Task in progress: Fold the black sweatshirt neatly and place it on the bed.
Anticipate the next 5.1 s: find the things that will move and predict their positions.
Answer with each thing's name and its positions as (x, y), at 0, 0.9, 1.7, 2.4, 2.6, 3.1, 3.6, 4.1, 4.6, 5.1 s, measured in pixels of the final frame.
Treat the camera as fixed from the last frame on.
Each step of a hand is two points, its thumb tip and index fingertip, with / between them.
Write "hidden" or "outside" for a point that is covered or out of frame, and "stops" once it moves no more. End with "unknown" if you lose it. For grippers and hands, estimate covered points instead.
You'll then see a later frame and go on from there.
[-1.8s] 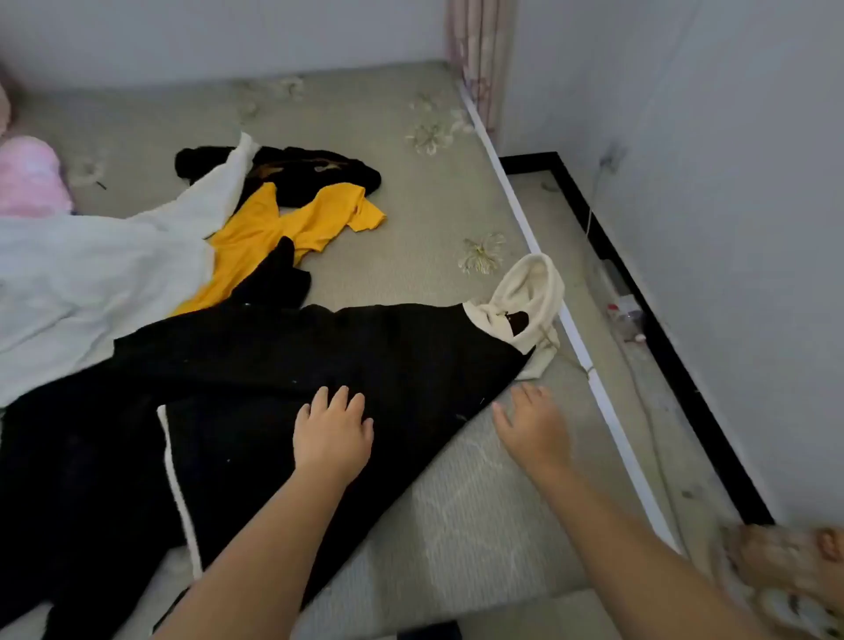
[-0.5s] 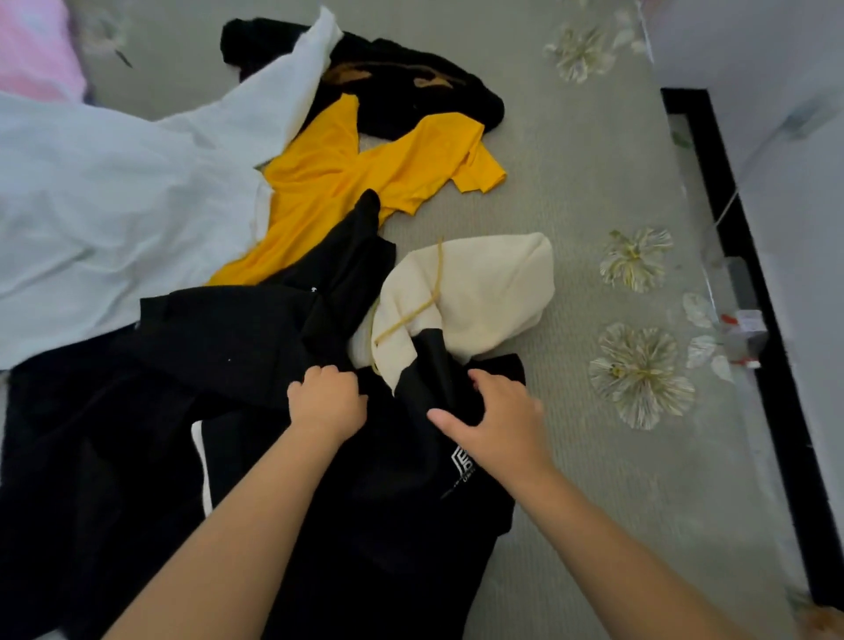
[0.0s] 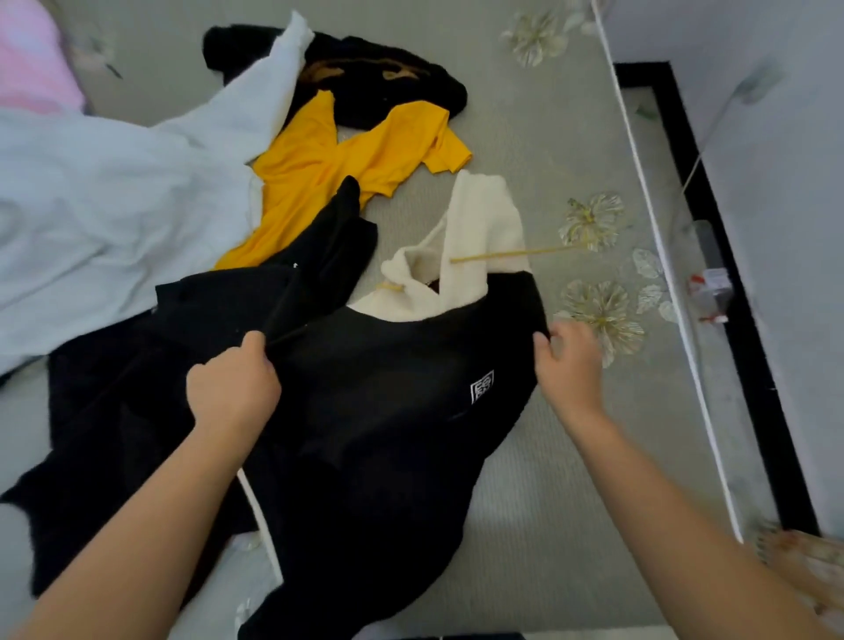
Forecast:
black sweatshirt with cream hood: (389, 429) (334, 461) (339, 505) hidden hidden hidden hidden (351, 573) (357, 521) (230, 327)
left hand: (251, 352)/(251, 351) (232, 413)/(232, 420) (231, 446)/(224, 453) unknown
right hand: (541, 332)/(544, 338) (427, 317)/(432, 317) (436, 388)/(435, 394) unknown

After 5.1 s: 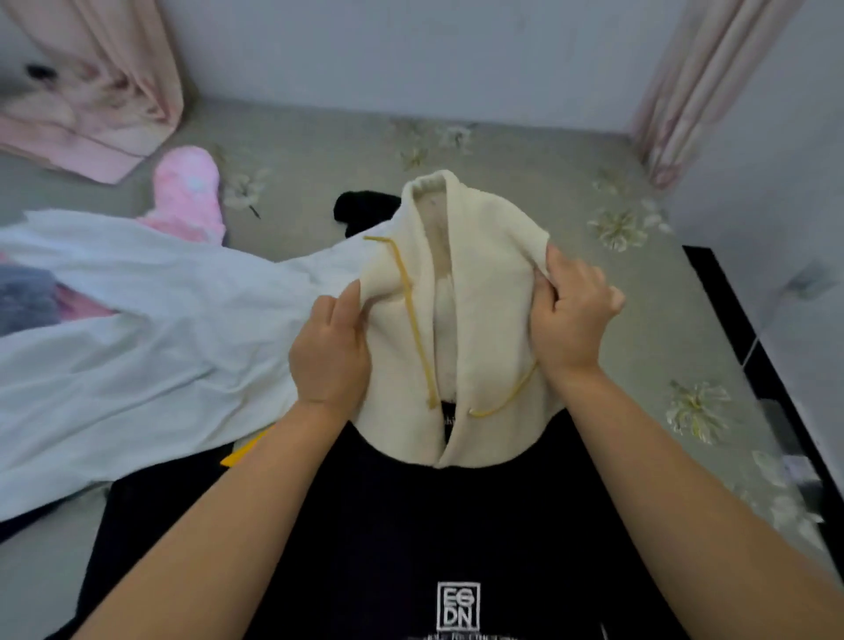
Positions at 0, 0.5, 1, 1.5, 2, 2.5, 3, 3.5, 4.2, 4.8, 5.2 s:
black sweatshirt with cream hood: (448, 561) (417, 618) (481, 583) (442, 625) outside (415, 639) (444, 617) (446, 614) (442, 622) (442, 622) (444, 629)
left hand: (357, 314)/(354, 286) (431, 508)/(414, 471) (500, 500)/(485, 446) (515, 525)/(510, 485) (554, 602)/(547, 537) (370, 621)/(358, 595) (359, 510)/(371, 477) (364, 499)/(364, 468) (397, 494)/(352, 458) outside/(176, 639) (65, 639)/(78, 631)
right hand: (542, 276)/(545, 246) (544, 498)/(579, 474) (659, 423)/(664, 426) (676, 608)/(681, 616) (785, 627)/outside (506, 637)/(485, 564) (601, 563)/(573, 503) (602, 480)/(587, 439) (509, 504)/(515, 470) (421, 595)/(422, 542) (267, 634)/(271, 566)

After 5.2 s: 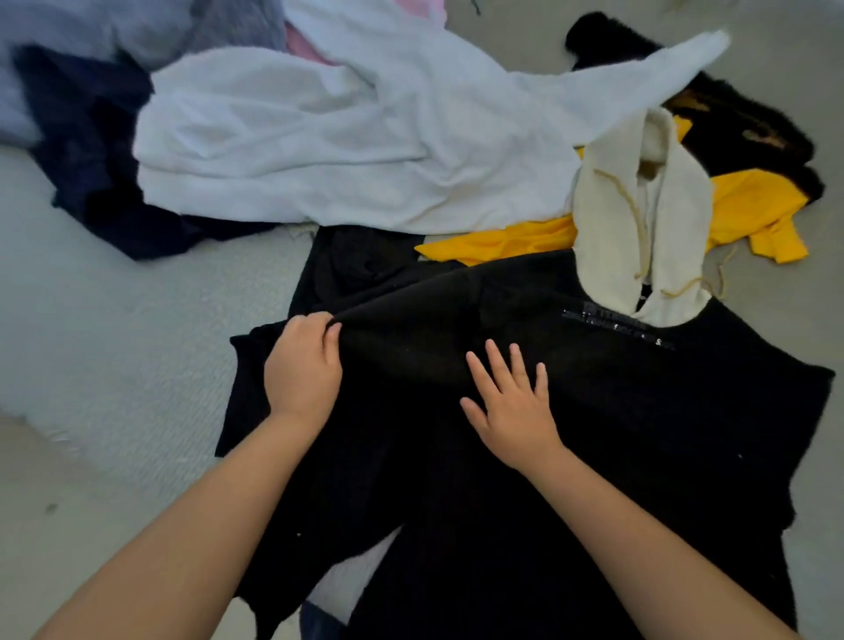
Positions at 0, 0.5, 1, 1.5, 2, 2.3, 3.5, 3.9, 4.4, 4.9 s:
black sweatshirt with cream hood: (567, 468) (549, 441) (527, 434) (582, 465) (575, 450) (585, 424) (615, 348) (616, 451) (586, 509) (646, 532)
left hand: (328, 318)/(327, 320) (278, 333)/(259, 296) (207, 298)/(188, 298) (630, 287)/(645, 236) (574, 344)/(577, 307) (537, 324)/(522, 280) (581, 260)/(547, 242) (555, 243)/(528, 223) (570, 445)/(529, 466) (627, 409)/(626, 372)
right hand: (460, 395)/(470, 346) (403, 334)/(418, 301) (384, 351)/(399, 316) (692, 413)/(695, 382) (740, 431)/(743, 404) (683, 383)/(694, 350) (720, 205)/(708, 194) (749, 425)/(716, 429) (696, 461)/(704, 496) (764, 453)/(802, 427)

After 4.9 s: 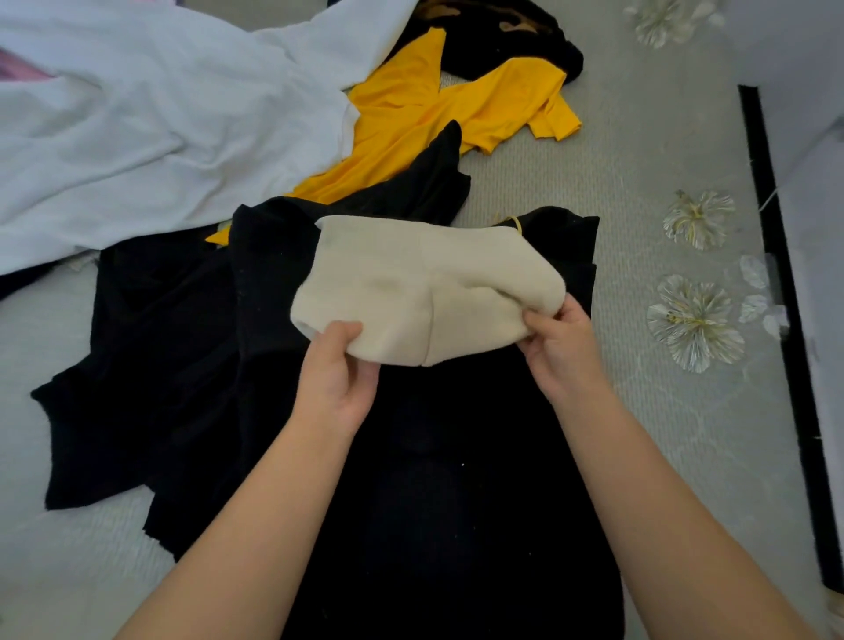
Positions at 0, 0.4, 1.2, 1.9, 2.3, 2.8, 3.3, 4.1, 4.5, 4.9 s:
black sweatshirt with cream hood: (429, 422) (421, 417) (421, 417) (419, 446) (423, 492) outside outside (453, 457) (445, 444) (432, 451)
left hand: (363, 323)/(355, 291) (342, 411)/(306, 388) (402, 601)/(369, 561) outside/(349, 592) outside/(286, 634) outside outside/(227, 638) (318, 342)/(322, 321) (336, 344)/(331, 337) (338, 351)/(328, 320)
right hand: (516, 317)/(527, 284) (488, 395)/(491, 352) (491, 620)/(492, 574) outside/(532, 595) outside/(554, 631) outside outside/(639, 619) (560, 370)/(558, 348) (554, 342)/(549, 327) (527, 357)/(539, 347)

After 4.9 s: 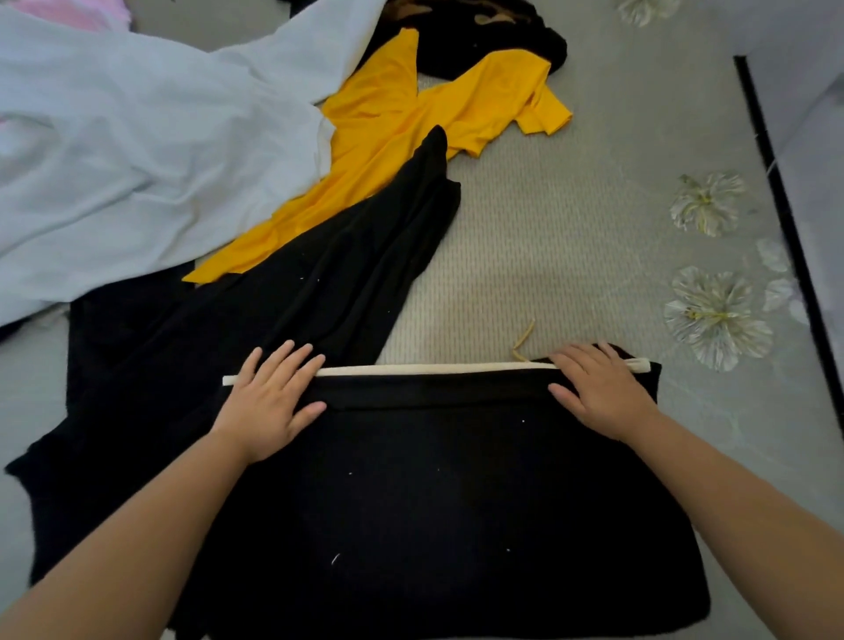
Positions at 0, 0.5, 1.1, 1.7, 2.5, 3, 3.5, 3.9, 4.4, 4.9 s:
black sweatshirt with cream hood: (448, 495) (452, 481) (460, 571) outside hidden hidden hidden outside outside outside
left hand: (333, 398)/(322, 356) (375, 399)/(367, 363) (363, 486)/(361, 454) outside/(375, 572) unknown
right hand: (542, 378)/(552, 362) (505, 415)/(494, 352) (552, 483)/(538, 448) outside/(682, 605) unknown

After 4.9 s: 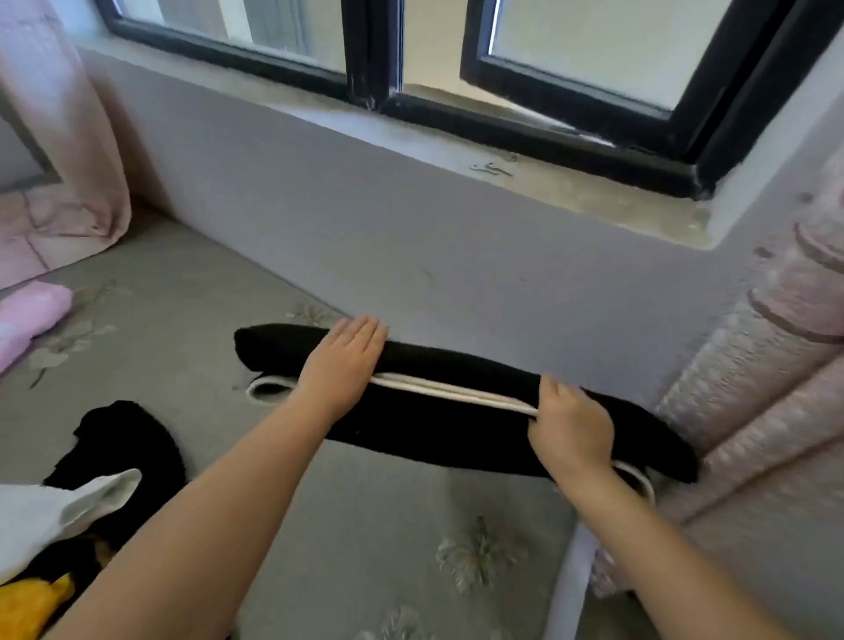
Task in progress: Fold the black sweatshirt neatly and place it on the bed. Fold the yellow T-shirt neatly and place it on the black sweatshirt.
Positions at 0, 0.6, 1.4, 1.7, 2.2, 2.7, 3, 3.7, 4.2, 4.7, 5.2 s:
black sweatshirt with cream hood: (455, 409) (431, 411) stops
yellow T-shirt: (29, 607) (29, 607) (29, 607) (29, 607) outside outside outside outside outside outside outside
left hand: (362, 354)/(384, 311) (411, 464)/(413, 430) outside/(288, 619) outside outside outside outside outside outside outside outside
right hand: (546, 437)/(551, 395) (444, 507)/(460, 479) (404, 583)/(391, 537) outside outside outside outside outside outside outside outside

